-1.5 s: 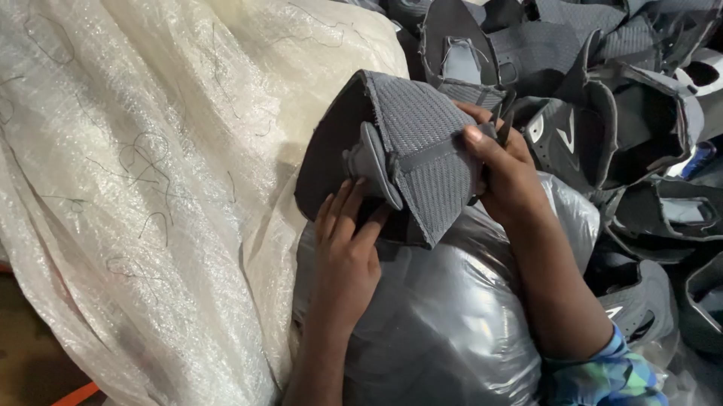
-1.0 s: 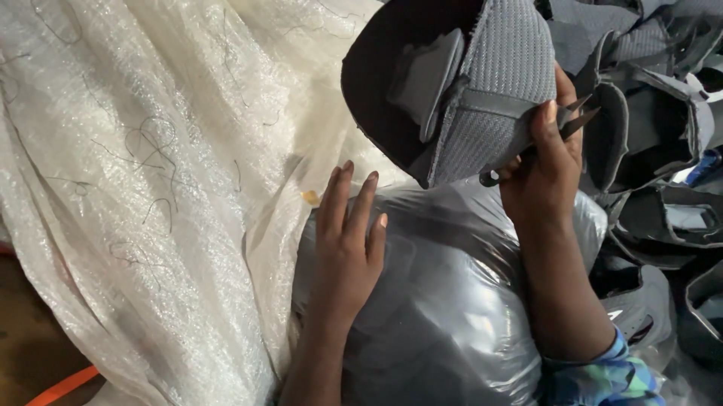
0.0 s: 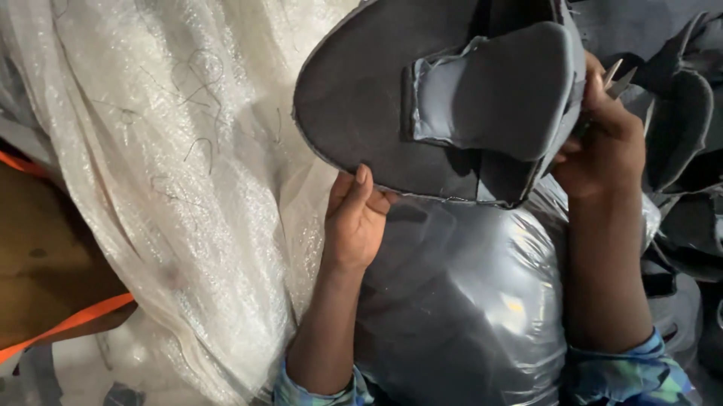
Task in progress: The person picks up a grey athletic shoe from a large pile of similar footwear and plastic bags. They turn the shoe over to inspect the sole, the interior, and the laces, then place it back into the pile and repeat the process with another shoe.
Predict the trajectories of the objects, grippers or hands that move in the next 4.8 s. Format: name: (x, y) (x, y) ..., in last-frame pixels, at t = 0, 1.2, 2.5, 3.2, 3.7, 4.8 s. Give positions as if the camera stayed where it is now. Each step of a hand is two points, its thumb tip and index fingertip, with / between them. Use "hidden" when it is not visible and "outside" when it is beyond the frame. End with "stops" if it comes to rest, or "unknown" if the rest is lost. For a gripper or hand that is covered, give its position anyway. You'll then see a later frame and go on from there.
grey mesh shoe upper: (441, 101) (392, 116) (365, 120) (415, 136) (420, 141) (433, 140)
thread snips with green handle: (604, 96) (498, 180) (501, 152) (498, 196) (492, 182) hidden
left hand: (362, 173)/(373, 153) (378, 201)/(360, 137) (325, 186)/(334, 128) (441, 185)/(436, 175) (436, 183)/(428, 179) (431, 192)/(428, 189)
right hand: (598, 84)/(577, 81) (463, 191)/(459, 153) (468, 157)/(482, 113) (479, 185)/(469, 162) (459, 216)/(461, 183) (454, 210)/(453, 183)

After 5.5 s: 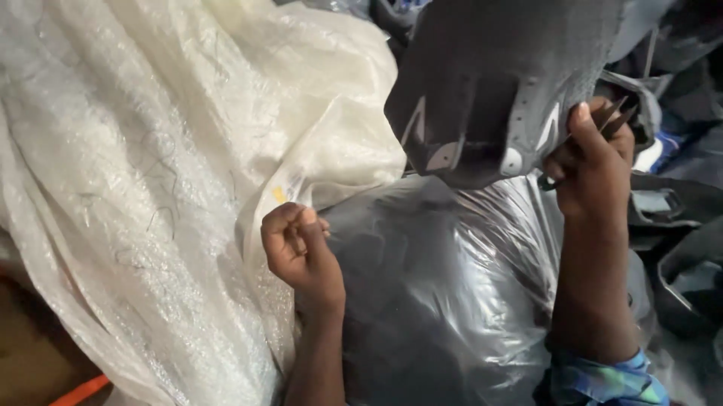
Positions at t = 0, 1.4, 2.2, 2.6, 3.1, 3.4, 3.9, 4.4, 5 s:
grey mesh shoe upper: hidden hidden (444, 63) (359, 172) (352, 157) (300, 85) (365, 175) (361, 173) (360, 214)
thread snips with green handle: (587, 138) hidden hidden hidden (477, 116) (485, 118) (476, 127) (444, 144) (413, 160)
left hand: (306, 216)/(297, 211) (393, 201)/(384, 181) (379, 191)/(346, 143) (323, 205)/(328, 191) (272, 161)/(276, 145) (240, 94)/(232, 74) (304, 199)/(331, 178) (310, 213)/(267, 173) (370, 223)/(370, 199)
right hand: (576, 110)/(577, 119) (664, 158)/(661, 157) (479, 81)/(489, 92) (471, 99)/(442, 100) (444, 117)/(437, 89) (476, 84)/(463, 79) (438, 137)/(430, 114) (412, 161)/(401, 114) (402, 191)/(392, 141)

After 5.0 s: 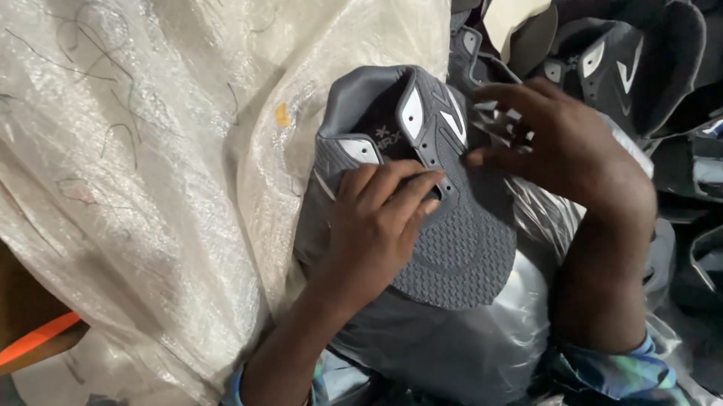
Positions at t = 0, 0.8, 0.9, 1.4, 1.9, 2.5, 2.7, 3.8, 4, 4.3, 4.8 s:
grey mesh shoe upper: (418, 186) (408, 185) (408, 183) (414, 187) (423, 179) (423, 185) (443, 190) (422, 177) (414, 180) (413, 176) (402, 153)
thread snips with green handle: (503, 127) (505, 172) (494, 177) (501, 147) (490, 181) (463, 184) (491, 179) (477, 179) (480, 179) (482, 182) (493, 126)
left hand: (433, 205)/(439, 174) (434, 181)/(427, 182) (427, 178)/(421, 176) (461, 201)/(443, 172) (450, 206)/(441, 182) (438, 186)/(428, 169) (456, 192)/(448, 166) (414, 174)/(410, 169) (327, 141)/(285, 105) (406, 198)/(402, 160) (349, 166)/(310, 100)
right hand: (476, 164)/(480, 93) (492, 187)/(482, 159) (489, 196)/(480, 167) (480, 175)/(482, 128) (496, 203)/(490, 170) (475, 199)/(469, 164) (488, 195)/(476, 166) (462, 193)/(465, 171) (468, 192)/(468, 171) (470, 196)/(468, 169) (469, 162)/(473, 99)

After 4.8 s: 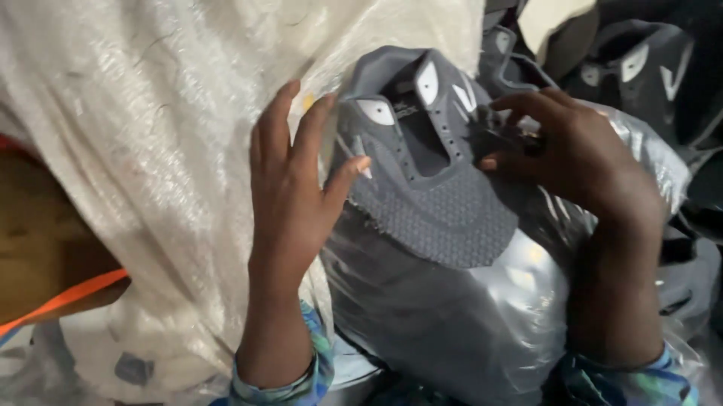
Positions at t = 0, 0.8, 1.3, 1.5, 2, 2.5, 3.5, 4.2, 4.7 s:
grey mesh shoe upper: (424, 158) (436, 176) (429, 164) (445, 159) (454, 175) (414, 178) (399, 170) (397, 166) (394, 165)
thread snips with green handle: (514, 133) (527, 146) (440, 262) (453, 256) (492, 270) (490, 225) (471, 230) hidden hidden
left hand: (372, 167)/(339, 105) (373, 243)/(394, 209) (363, 232)/(378, 206) (373, 242)/(391, 210) (405, 224)/(405, 219) (456, 235)/(440, 236) (428, 225)/(427, 218) (430, 226)/(426, 219) (430, 223)/(424, 213)
right hand: (489, 167)/(495, 107) (498, 184)/(512, 125) (450, 304)/(434, 237) (457, 295)/(446, 230) (497, 275)/(484, 235) (506, 229)/(495, 201) (470, 246)/(480, 212) (473, 237)/(485, 216) (463, 239)/(474, 215)

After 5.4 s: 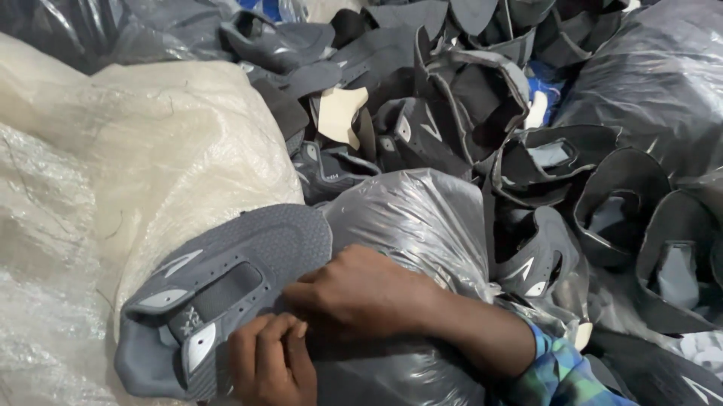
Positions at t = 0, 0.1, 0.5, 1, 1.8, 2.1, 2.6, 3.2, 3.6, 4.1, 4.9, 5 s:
grey mesh shoe upper: (224, 295) (223, 297) (217, 302) (223, 295) (221, 288) (222, 288) (226, 285) (211, 292) (213, 295) (207, 293) (229, 245) (229, 250)
thread snips with green handle: hidden hidden hidden hidden hidden hidden hidden (408, 163) (291, 314) (344, 196) (319, 246) (319, 249)
left hand: (300, 320)/(290, 320) (299, 319)/(289, 320) (289, 319)/(282, 320) (286, 330)/(277, 331) (263, 344)/(256, 341) (261, 344)/(253, 344) (133, 404)/(96, 381) (187, 336)/(133, 318) (231, 332)/(186, 333) (250, 330)/(195, 301) (286, 330)/(242, 311) (283, 332)/(240, 319)
right hand: (313, 328)/(305, 302) (310, 328)/(304, 299) (307, 348)/(302, 310) (303, 354)/(293, 317) (306, 353)/(287, 320) (300, 367)/(292, 335) (300, 350)/(298, 318) (416, 122)/(401, 134) (299, 333)/(276, 308) (326, 206)/(320, 202) (316, 252)/(299, 222) (347, 212)/(341, 189)

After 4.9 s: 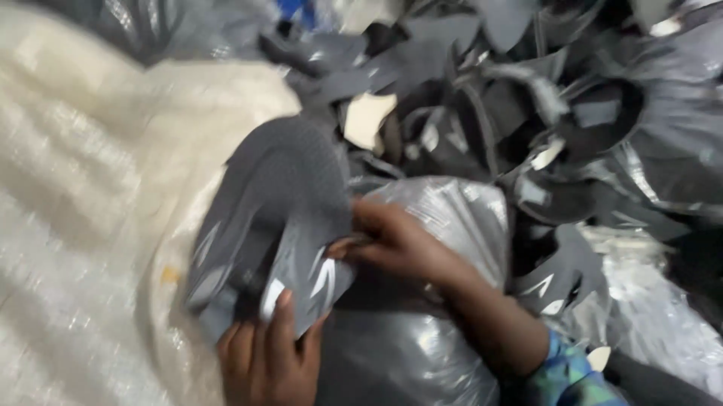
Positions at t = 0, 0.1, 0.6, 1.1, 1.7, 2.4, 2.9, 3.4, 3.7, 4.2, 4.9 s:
grey mesh shoe upper: (275, 231) (275, 235) (268, 229) (275, 261) (269, 262) (305, 250) (303, 251) (299, 239) stops
thread snips with green handle: (356, 240) (356, 243) (358, 256) (382, 252) (369, 265) (363, 322) (360, 332) (351, 286) (367, 280) (392, 273) (388, 274)
left hand: (318, 317)/(282, 293) (314, 320)/(279, 301) (316, 316)/(280, 300) (312, 340)/(268, 314) (301, 331)/(274, 319) (330, 323)/(319, 321) (321, 325)/(314, 311) (310, 308)/(304, 303) (315, 307)/(308, 304) (313, 308)/(306, 307) (313, 312)/(304, 311)
right hand: (353, 246)/(340, 216) (387, 210)/(383, 187) (351, 260)/(332, 213) (367, 270)/(363, 258) (375, 280)/(356, 260) (359, 330)/(335, 311) (357, 341)/(325, 326) (339, 328)/(312, 294) (349, 325)/(325, 291) (344, 320)/(322, 292) (338, 323)/(325, 295)

